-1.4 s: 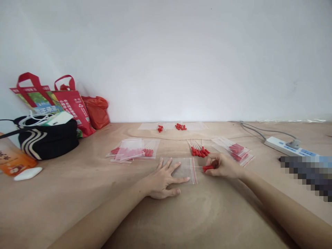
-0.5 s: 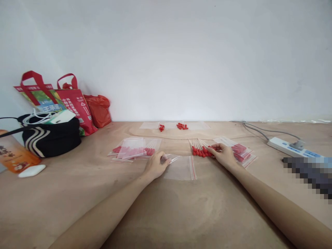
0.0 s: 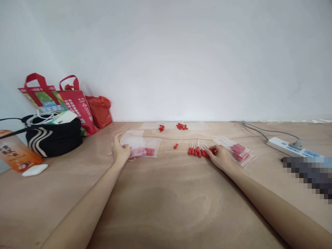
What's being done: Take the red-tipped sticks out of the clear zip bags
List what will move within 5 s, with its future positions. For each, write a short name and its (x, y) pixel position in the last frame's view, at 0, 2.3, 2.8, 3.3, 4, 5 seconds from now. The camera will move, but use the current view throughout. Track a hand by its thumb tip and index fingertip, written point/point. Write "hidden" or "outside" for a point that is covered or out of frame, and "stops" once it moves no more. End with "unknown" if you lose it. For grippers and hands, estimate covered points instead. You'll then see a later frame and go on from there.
clear zip bag: (233, 147) hidden (214, 141) (175, 178) stops
red-tipped stick: (176, 146) (190, 151) stops
bunch of red-tipped sticks: (238, 148) hidden (220, 147) (180, 178) (183, 180) (182, 181)
left hand: (126, 145)/(122, 134) (189, 160)/(191, 152) (186, 162)/(189, 152) (168, 158)/(171, 156) (185, 172)/(192, 166) (185, 169)/(192, 172)

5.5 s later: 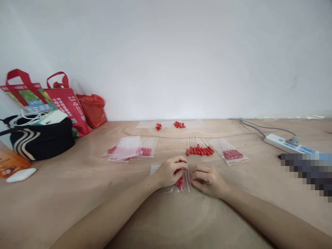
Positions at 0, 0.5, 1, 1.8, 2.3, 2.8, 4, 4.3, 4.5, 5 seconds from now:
clear zip bag: (175, 180) (175, 180) (175, 180) (175, 181) (175, 183) (180, 177) (181, 175) (182, 174) (182, 173) (182, 171)
bunch of red-tipped sticks: (179, 182) (179, 182) (179, 182) (180, 181) (179, 181) (183, 176) (190, 173) (194, 169) (199, 166) (223, 144)
left hand: (183, 170)/(189, 172) (182, 170)/(190, 174) (182, 170)/(187, 174) (186, 173)/(185, 177) (182, 170)/(181, 176) (179, 186)/(182, 164) (177, 176)/(181, 168) (176, 175)/(179, 167) stops
right hand: (192, 178)/(192, 183) (192, 179)/(189, 182) (191, 178)/(190, 181) (191, 177)/(190, 179) (192, 178)/(194, 181) (195, 171)/(191, 174) (189, 181)/(186, 173) (194, 175)/(192, 170) (197, 173)/(196, 164) (215, 143)/(218, 144)

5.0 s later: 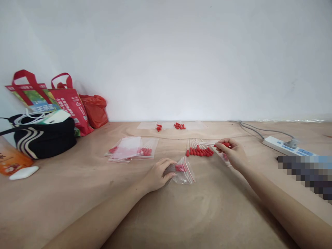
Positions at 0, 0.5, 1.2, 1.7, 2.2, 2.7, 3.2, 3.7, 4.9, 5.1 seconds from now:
clear zip bag: (128, 147) (128, 147) (128, 147) (128, 147) (128, 147) (128, 147) (128, 147) hidden (93, 162) (90, 165)
clear zip bag: (182, 172) (182, 171) (182, 171) (179, 176) (181, 178) (181, 179) (175, 182) (130, 146) (93, 162) (89, 166)
clear zip bag: (232, 153) (232, 153) (232, 153) (232, 153) (232, 153) (232, 153) (232, 153) (229, 155) (240, 135) (205, 147)
bunch of red-tipped sticks: (222, 145) (209, 149) (213, 151) (213, 151) hidden hidden hidden hidden hidden hidden
bunch of red-tipped sticks: (179, 167) (179, 167) (179, 167) (184, 170) (206, 153) (211, 148) (210, 150) hidden hidden hidden
bunch of red-tipped sticks: (234, 155) (234, 155) (234, 155) (234, 155) (234, 155) (234, 155) (234, 155) (230, 158) (238, 142) (210, 156)
left hand: (175, 174)/(178, 166) (175, 174)/(177, 166) (175, 174)/(177, 165) (179, 187)/(182, 166) (177, 193)/(182, 163) (178, 197)/(189, 179) (172, 173)/(171, 163) (125, 141)/(123, 145) (93, 153)/(81, 149) (117, 138)/(108, 134)
right hand: (215, 144)/(217, 145) (203, 147)/(205, 148) (190, 167)/(190, 168) (185, 175)/(187, 173) (206, 155)/(204, 152) (211, 148)/(207, 144) (207, 151)/(206, 148) (224, 144)/(229, 144) (238, 135)/(240, 141) (208, 146)/(207, 149)

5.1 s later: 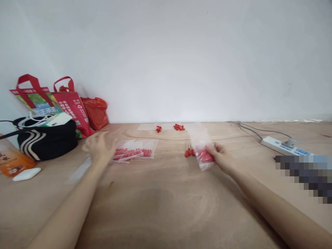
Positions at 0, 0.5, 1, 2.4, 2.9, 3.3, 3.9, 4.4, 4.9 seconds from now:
clear zip bag: (201, 147) (171, 170) (169, 168) (171, 164) (171, 164) (171, 164) (169, 164) (170, 163) (170, 161)
bunch of red-tipped sticks: (205, 156) (177, 174) (175, 173) (178, 169) (178, 169) (178, 170) (177, 169) (179, 168) (179, 166)
left hand: (117, 140)/(109, 135) (183, 195)/(187, 170) (184, 189)/(181, 177) (179, 178)/(179, 180) (179, 179)/(179, 180) (182, 181)/(180, 178) (181, 173)/(181, 180) (176, 180)/(179, 180) (177, 173)/(179, 177)
right hand: (206, 146)/(206, 149) (188, 174)/(185, 161) (187, 171)/(184, 173) (187, 175)/(186, 175) (186, 175)/(186, 176) (187, 174)/(188, 177) (188, 175)/(187, 178) (187, 173)/(188, 178) (181, 173)/(182, 175)

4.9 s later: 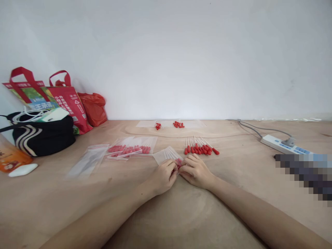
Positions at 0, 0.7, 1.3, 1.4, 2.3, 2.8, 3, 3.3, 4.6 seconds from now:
clear zip bag: (169, 158) (176, 164) (178, 169) (178, 169) (176, 166) (176, 166) (176, 166) stops
bunch of red-tipped sticks: (178, 163) (178, 169) (180, 168) (181, 167) (190, 161) (212, 137) (204, 140) (194, 147) (194, 149)
left hand: (176, 171)/(178, 175) (171, 163)/(172, 162) (172, 174)/(176, 163) (172, 172)/(175, 163) (171, 168)/(172, 164) (170, 169)/(171, 164) (170, 170)/(171, 165) (169, 170)/(171, 165) (170, 168)/(176, 167)
right hand: (180, 170)/(181, 173) (186, 176)/(185, 182) (186, 173)/(184, 165) (186, 176)/(183, 166) (188, 167)/(191, 160) (209, 135)/(209, 132) (200, 137)/(196, 134) (190, 148)/(184, 145) (182, 170)/(184, 165)

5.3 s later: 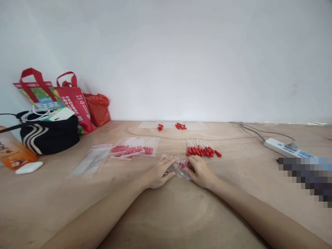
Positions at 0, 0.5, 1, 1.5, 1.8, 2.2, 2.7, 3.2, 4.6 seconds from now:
clear zip bag: (178, 168) (180, 169) (181, 173) (181, 168) (183, 172) (183, 173) (175, 181) (102, 154) (88, 172)
bunch of red-tipped sticks: (185, 166) (188, 167) (215, 147) (208, 147) (206, 149) stops
left hand: (174, 174)/(180, 159) (176, 176)/(179, 159) (176, 181)/(182, 169) (176, 171)/(186, 167) (179, 176)/(189, 170) (178, 176)/(185, 167) (175, 168)/(174, 166) (99, 143)/(95, 145) (178, 166)/(179, 169)
right hand: (186, 167)/(187, 168) (188, 172)/(188, 171) (217, 148)/(217, 145) (202, 146)/(203, 145) (201, 149)/(201, 148) (190, 166)/(192, 162) (187, 168)/(189, 166) (191, 162)/(191, 160) (189, 165)/(185, 168)

